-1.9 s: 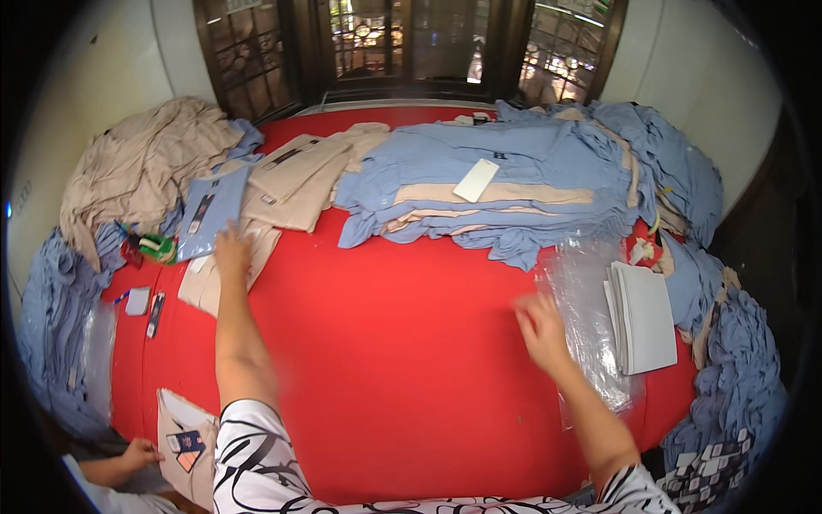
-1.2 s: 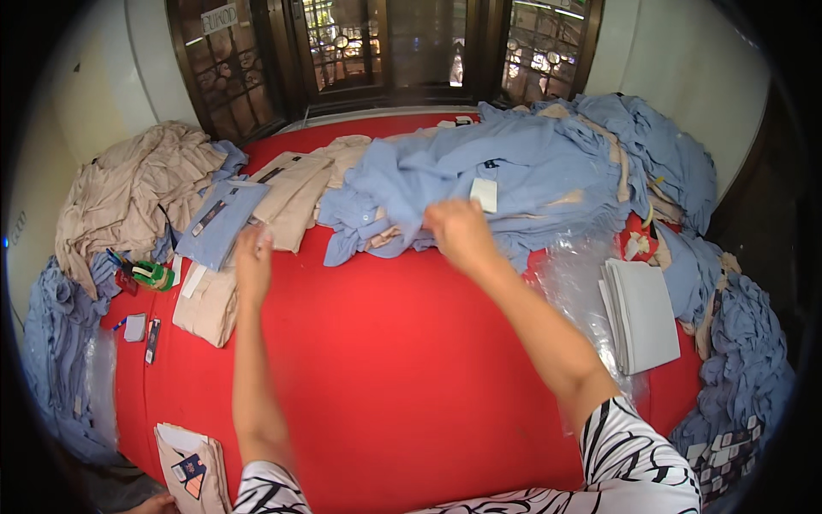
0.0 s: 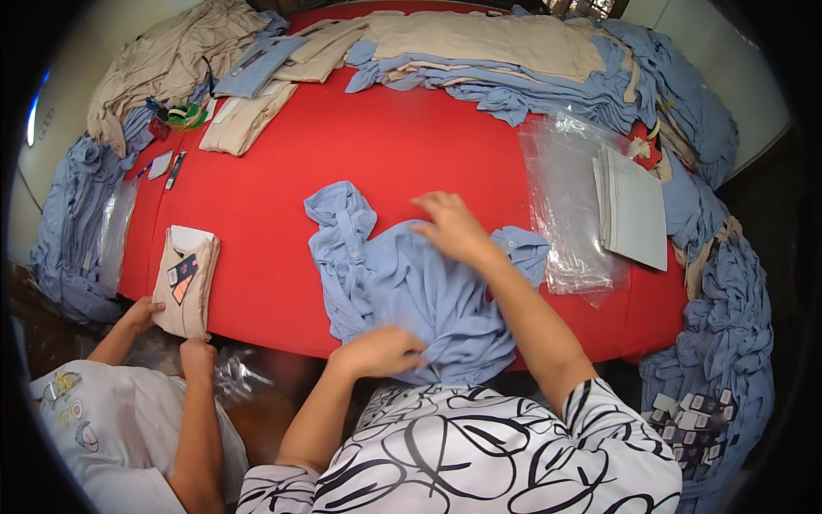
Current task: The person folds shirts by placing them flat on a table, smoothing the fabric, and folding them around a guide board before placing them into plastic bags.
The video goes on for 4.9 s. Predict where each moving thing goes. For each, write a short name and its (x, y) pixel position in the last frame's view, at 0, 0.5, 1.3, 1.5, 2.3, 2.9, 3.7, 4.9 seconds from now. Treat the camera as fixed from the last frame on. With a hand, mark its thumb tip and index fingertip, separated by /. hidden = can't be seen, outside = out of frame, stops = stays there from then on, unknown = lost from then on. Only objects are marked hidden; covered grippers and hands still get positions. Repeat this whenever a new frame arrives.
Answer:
light blue shirt with hang tag: (417, 289) (472, 261) (457, 216) (456, 221) (446, 249) (445, 238) (430, 237) (430, 237)
cardboard guide board: (635, 208) (635, 208) (635, 208) (635, 208) (635, 208) (635, 208) (630, 196) (354, 252)
left hand: (421, 360)/(419, 349) (267, 247)/(269, 227) (343, 299)/(329, 323) (413, 314)/(399, 308) (335, 295)/(320, 286) (340, 191)/(323, 169) (382, 180)/(364, 154) (361, 257)/(329, 231)
right hand: (417, 230)/(419, 206) (605, 252)/(597, 229) (587, 286)/(601, 285) (586, 278)/(600, 279) (547, 275)/(555, 257) (552, 146)/(550, 140) (619, 200)/(625, 195) (351, 206)/(356, 198)

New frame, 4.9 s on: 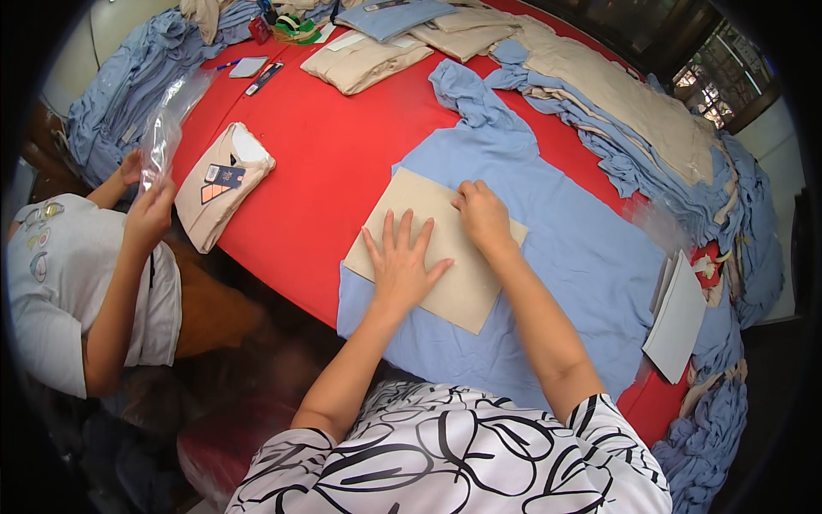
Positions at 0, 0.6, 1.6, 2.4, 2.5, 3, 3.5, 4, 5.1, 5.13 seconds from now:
light blue shirt with hang tag: (514, 263) (528, 266) (528, 321) (510, 324) (505, 326) (503, 322) (498, 324) (507, 297) (511, 282) (513, 279)
cardboard guide board: (437, 249) (426, 263) (426, 263) (426, 263) (426, 263) (426, 263) (426, 263) hidden hidden hidden
left hand: (447, 261)/(427, 221) (446, 271)/(410, 227) (404, 259)/(410, 259) (411, 269)/(418, 250) (413, 270)/(419, 253) (427, 273)/(425, 240) (424, 252)/(411, 249) (401, 251)/(396, 240) (388, 221)/(387, 211) (390, 221)/(388, 212)
right hand: (455, 203)/(463, 198) (469, 209)/(456, 201) (651, 345)/(655, 327) (520, 269)/(511, 244) (490, 269)/(477, 251) (570, 312)/(585, 295) (399, 392)/(400, 398) (510, 352)/(527, 334) (612, 277)/(624, 267) (599, 253)/(611, 243)

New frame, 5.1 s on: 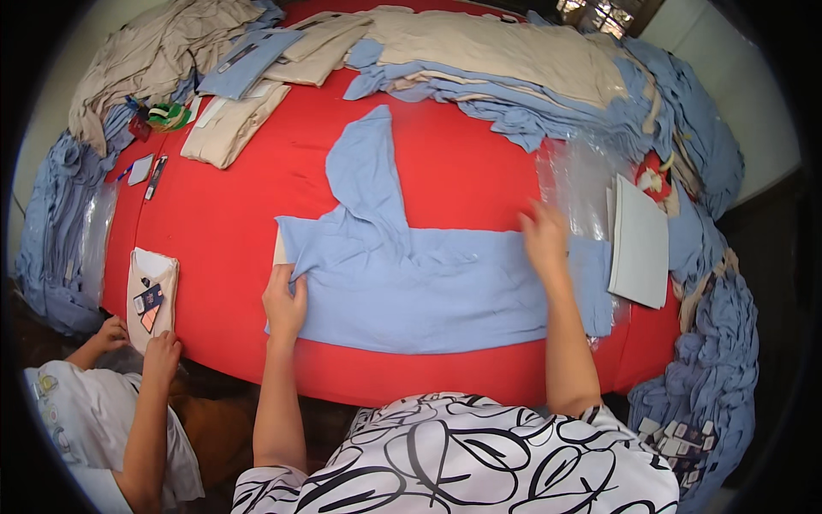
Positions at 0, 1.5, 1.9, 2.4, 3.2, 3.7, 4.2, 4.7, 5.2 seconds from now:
light blue shirt with hang tag: (437, 285) (442, 291) (445, 293) (464, 292) (445, 299) (431, 294) stops
left hand: (299, 276)/(294, 269) (300, 259)/(308, 242) (308, 267)/(316, 247) (422, 319)/(421, 285) (502, 316)/(492, 280) (489, 321)/(467, 281) (475, 328)/(462, 296) (468, 344)/(459, 322) (485, 335)/(491, 305)
right hand: (522, 220)/(533, 203) (446, 291)/(424, 283) (449, 295)/(418, 289) (584, 308)/(603, 303) (534, 305)/(541, 288) (521, 289)/(522, 266) (488, 227)/(486, 230) (485, 217)/(479, 217) (541, 274)/(551, 276)

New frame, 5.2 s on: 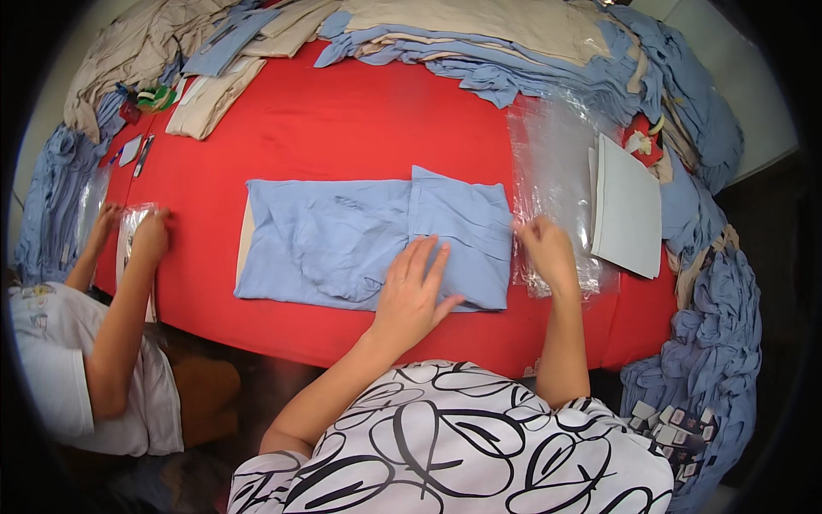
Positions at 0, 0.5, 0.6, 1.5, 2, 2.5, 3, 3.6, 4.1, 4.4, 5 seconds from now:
light blue shirt with hang tag: (379, 244) (385, 244) (383, 246) (374, 245) (303, 238) (397, 249) (420, 236) (427, 247) stops
left hand: (446, 291)/(448, 256) (424, 270)/(421, 258) (430, 204)/(423, 191) (443, 275)/(430, 250) (247, 225)/(235, 219) (344, 272)/(335, 275) (356, 285)/(342, 279) (369, 277)/(359, 274) (368, 227)/(355, 225) (376, 219)/(376, 216) (362, 294)/(341, 286)
right hand: (512, 231)/(525, 234) (515, 225)/(521, 217) (497, 188)/(506, 187) (491, 240)/(508, 191) (445, 252)/(441, 222) (389, 209)/(400, 172) (424, 244)/(425, 219) (476, 308)/(475, 297) (483, 237)/(495, 239) (475, 240)/(487, 230) (461, 326)/(484, 304)

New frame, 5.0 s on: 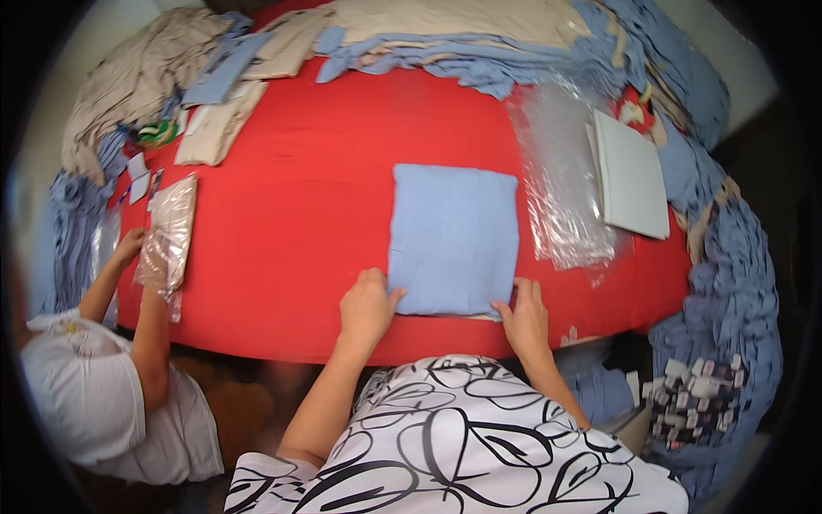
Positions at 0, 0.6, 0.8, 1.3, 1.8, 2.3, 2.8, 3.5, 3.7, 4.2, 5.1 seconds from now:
light blue shirt with hang tag: (453, 240) (409, 260) (368, 255) (280, 138) (271, 127) stops
cardboard guide board: hidden (416, 235) (365, 188) (279, 88) (274, 85) hidden hidden hidden hidden hidden hidden
beige shirt with hang tag: (456, 19) (456, 19) (456, 19) (456, 19) (456, 19) (456, 19) (457, 17) (456, 12) (442, 105) (436, 255) (401, 290)
left hand: (401, 291)/(380, 285) (292, 228)/(298, 184) (305, 198)/(302, 172) (245, 96)/(243, 90) (267, 133)/(248, 126) (273, 130)/(253, 126) (252, 132)/(238, 126) (243, 140)/(231, 133) (284, 121)/(278, 119) (433, 200)/(414, 192) (179, 277)/(190, 238)
right hand: (497, 308)/(515, 283) (536, 261)/(531, 239) (446, 191)/(446, 177) (320, 79)/(322, 79) (314, 79)/(307, 74) (268, 197)/(280, 196) (481, 33)/(486, 31) (471, 34)/(471, 31) (434, 188)/(419, 178) (449, 177)/(447, 169) (550, 262)/(542, 256)

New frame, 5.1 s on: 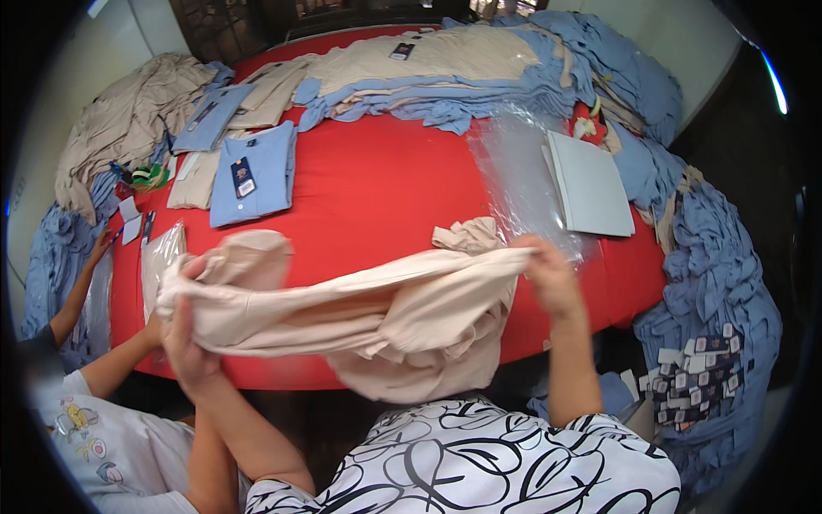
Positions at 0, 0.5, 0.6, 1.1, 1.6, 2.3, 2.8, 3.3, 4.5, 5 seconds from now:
beige shirt with hang tag: (385, 308) (494, 373) (504, 363) (463, 204) (449, 209) (400, 54) (419, 260) (415, 270) (422, 257) (434, 254)
left hand: (186, 292)/(196, 260) (112, 270)/(127, 219) (178, 173)/(176, 143) (364, 260)/(344, 280) (336, 289)/(339, 271) (159, 106)/(185, 87) (332, 374)/(321, 342) (324, 338)/(290, 323) (324, 213)/(317, 193) (323, 256)/(310, 233)
right hand: (515, 265)/(507, 261) (723, 410)/(721, 413) (736, 334)/(732, 339) (586, 243)/(591, 235) (598, 262)/(596, 254) (705, 109)/(695, 91) (608, 301)/(604, 282) (515, 263)/(516, 240) (489, 155)/(493, 139) (570, 242)/(578, 224)

